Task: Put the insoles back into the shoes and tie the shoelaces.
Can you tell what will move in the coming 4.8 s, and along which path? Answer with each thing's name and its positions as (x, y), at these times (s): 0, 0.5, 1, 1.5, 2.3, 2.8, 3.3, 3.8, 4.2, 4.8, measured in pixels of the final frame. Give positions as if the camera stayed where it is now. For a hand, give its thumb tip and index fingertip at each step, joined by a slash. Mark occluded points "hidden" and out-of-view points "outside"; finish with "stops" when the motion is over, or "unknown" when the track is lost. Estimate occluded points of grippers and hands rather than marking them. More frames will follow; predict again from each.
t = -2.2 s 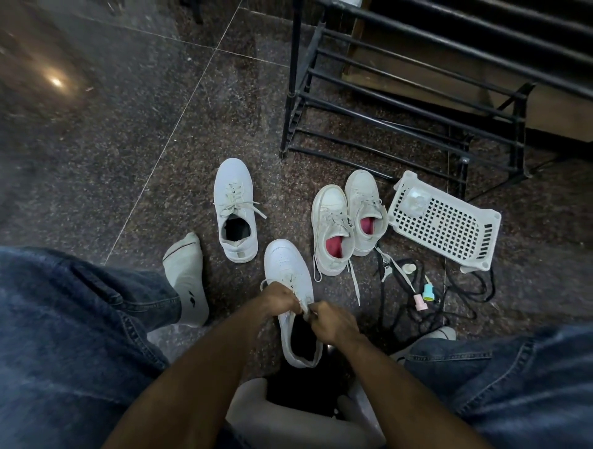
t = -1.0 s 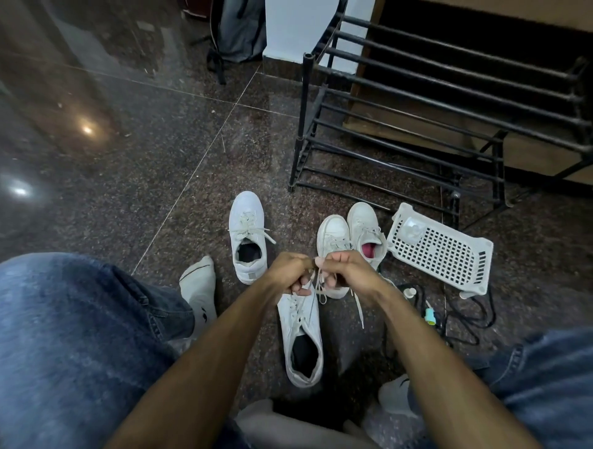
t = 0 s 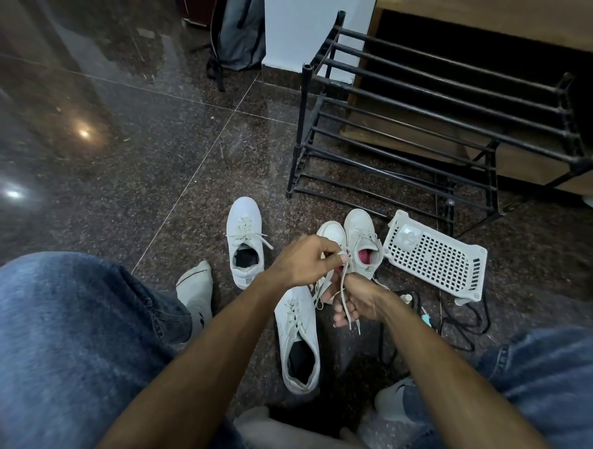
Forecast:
left hand: (347, 255)/(333, 270) (361, 244)/(359, 256) (367, 242)/(365, 250) (345, 197)/(347, 215) (328, 250)/(331, 254) (290, 246)/(298, 250) (211, 274)/(208, 275) (285, 318)/(290, 305) (288, 317)/(291, 319) (254, 313)/(255, 313)
right hand: (332, 275)/(323, 302) (321, 287)/(321, 303) (337, 252)/(329, 266) (337, 240)/(330, 237) (335, 233)/(338, 249) (349, 244)/(350, 255) (402, 292)/(411, 299) (311, 328)/(309, 326) (309, 324)/(307, 322) (339, 328)/(336, 327)

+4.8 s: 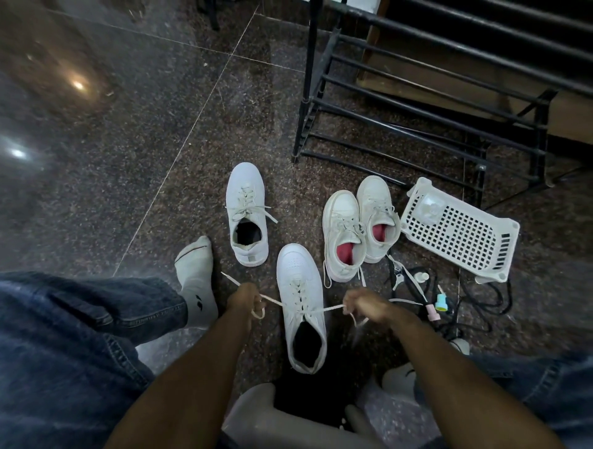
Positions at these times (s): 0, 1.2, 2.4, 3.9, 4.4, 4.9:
left hand: (257, 295)/(258, 296) (327, 306)/(328, 315) (311, 296)/(310, 294) (295, 308)/(301, 305) (297, 312)/(303, 308) (312, 310)/(292, 310)
right hand: (348, 312)/(345, 313) (331, 260)/(324, 256) (304, 321)/(304, 318) (305, 316)/(303, 317) (310, 321)/(304, 318) (311, 320)/(303, 318)

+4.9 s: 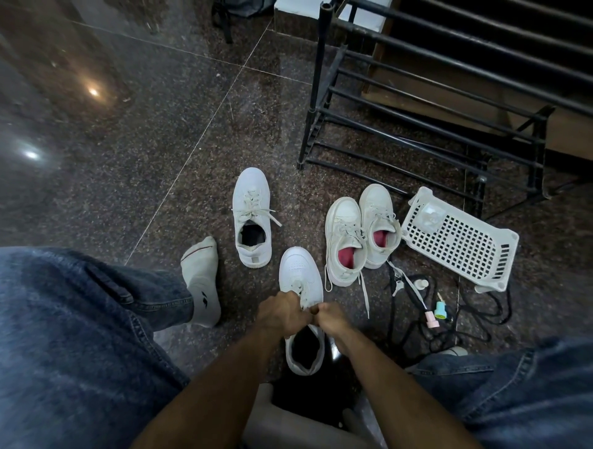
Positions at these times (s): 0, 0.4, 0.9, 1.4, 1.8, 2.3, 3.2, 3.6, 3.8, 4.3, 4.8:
white sneaker with dark insole: (302, 310) (303, 310) (303, 311) (302, 309) (305, 260) (288, 213) stops
cream sneaker with pink insole: (345, 241) (345, 241) (345, 241) (345, 241) (345, 241) (345, 241) (314, 316) (313, 319) (313, 318) (313, 307) (314, 308)
left hand: (312, 310)/(293, 311) (306, 318)/(300, 323) (278, 311)/(275, 323) (304, 342)/(301, 337) (284, 267)/(276, 257) (267, 260)/(255, 239) (318, 329)/(310, 320) (315, 330)/(301, 330) (305, 323)/(298, 323) (287, 298)/(281, 305) (316, 314)/(319, 307)
right hand: (311, 321)/(303, 319) (309, 322)/(305, 320) (336, 319)/(335, 306) (314, 335)/(323, 326) (327, 267)/(330, 264) (306, 225)/(303, 217) (316, 348)/(316, 349) (322, 328)/(331, 330) (327, 329)/(334, 331) (353, 319)/(355, 315) (323, 320)/(328, 309)

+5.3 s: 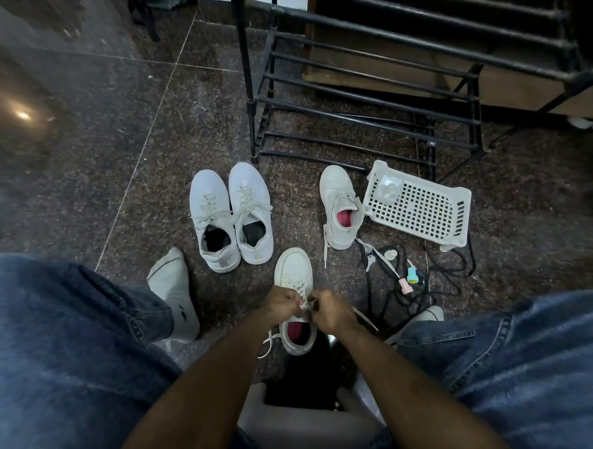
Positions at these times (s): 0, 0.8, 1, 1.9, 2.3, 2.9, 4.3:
left hand: (296, 319)/(301, 310) (283, 307)/(285, 314) (281, 308)/(281, 315) (309, 280)/(311, 290) (317, 252)/(325, 267) (337, 230)/(331, 257) (290, 224)/(287, 216)
right hand: (301, 313)/(305, 300) (302, 315)/(313, 317) (313, 313)/(318, 316) (320, 270)/(309, 266) (315, 247)/(309, 243) (316, 252)/(311, 272) (315, 226)/(308, 239)

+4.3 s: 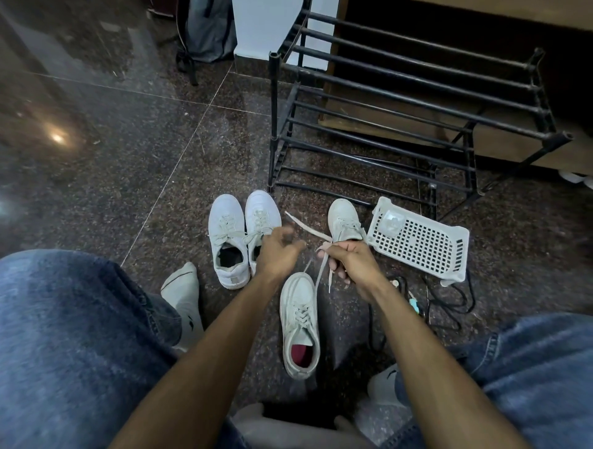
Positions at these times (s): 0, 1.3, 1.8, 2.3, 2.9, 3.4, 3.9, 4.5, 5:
left hand: (302, 242)/(299, 236) (239, 298)/(234, 297) (287, 324)/(289, 326) (267, 301)/(270, 305) (298, 300)/(296, 288) (321, 323)/(324, 304) (305, 305)/(313, 311) (305, 305)/(310, 306) (304, 317)/(301, 322)
right hand: (324, 245)/(317, 257) (362, 306)/(373, 295) (317, 324)/(317, 322) (332, 316)/(329, 321) (319, 276)/(317, 285) (328, 276)/(321, 277) (317, 315)/(310, 307) (310, 335)/(298, 329) (308, 325)/(308, 329)

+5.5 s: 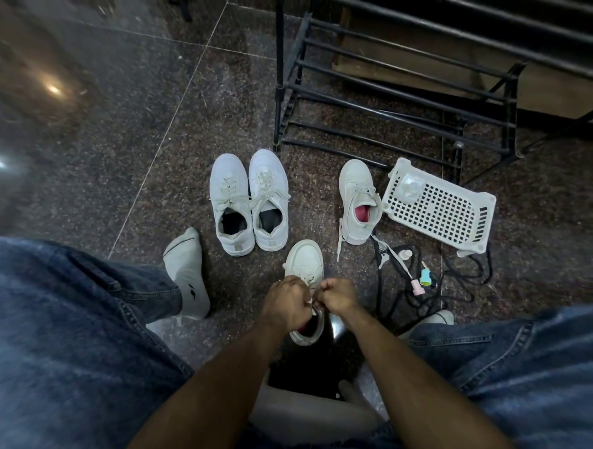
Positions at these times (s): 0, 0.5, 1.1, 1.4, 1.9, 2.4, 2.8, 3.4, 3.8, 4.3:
cream sneaker with pink insole: (305, 292) (305, 293) (304, 295) (304, 295) (303, 293) (309, 221) (307, 200) stops
cream sneaker with pink insole: (359, 202) (359, 202) (359, 202) (359, 202) (359, 202) (359, 202) (359, 208) (326, 285) stops
left hand: (308, 303)/(308, 298) (309, 290)/(304, 294) (304, 299)/(300, 301) (293, 293)/(284, 286) (304, 328)/(291, 319) (298, 227)/(293, 227) (300, 224)/(294, 222) (317, 300)/(319, 288) (307, 299)/(312, 300) (274, 284)/(269, 275)
right hand: (315, 298)/(314, 297) (317, 302)/(307, 302) (314, 299)/(311, 298) (327, 293)/(322, 296) (310, 325)/(321, 322) (342, 224)/(345, 223) (355, 241)/(355, 226) (337, 303)/(330, 301) (344, 298)/(345, 295) (383, 303)/(381, 301)

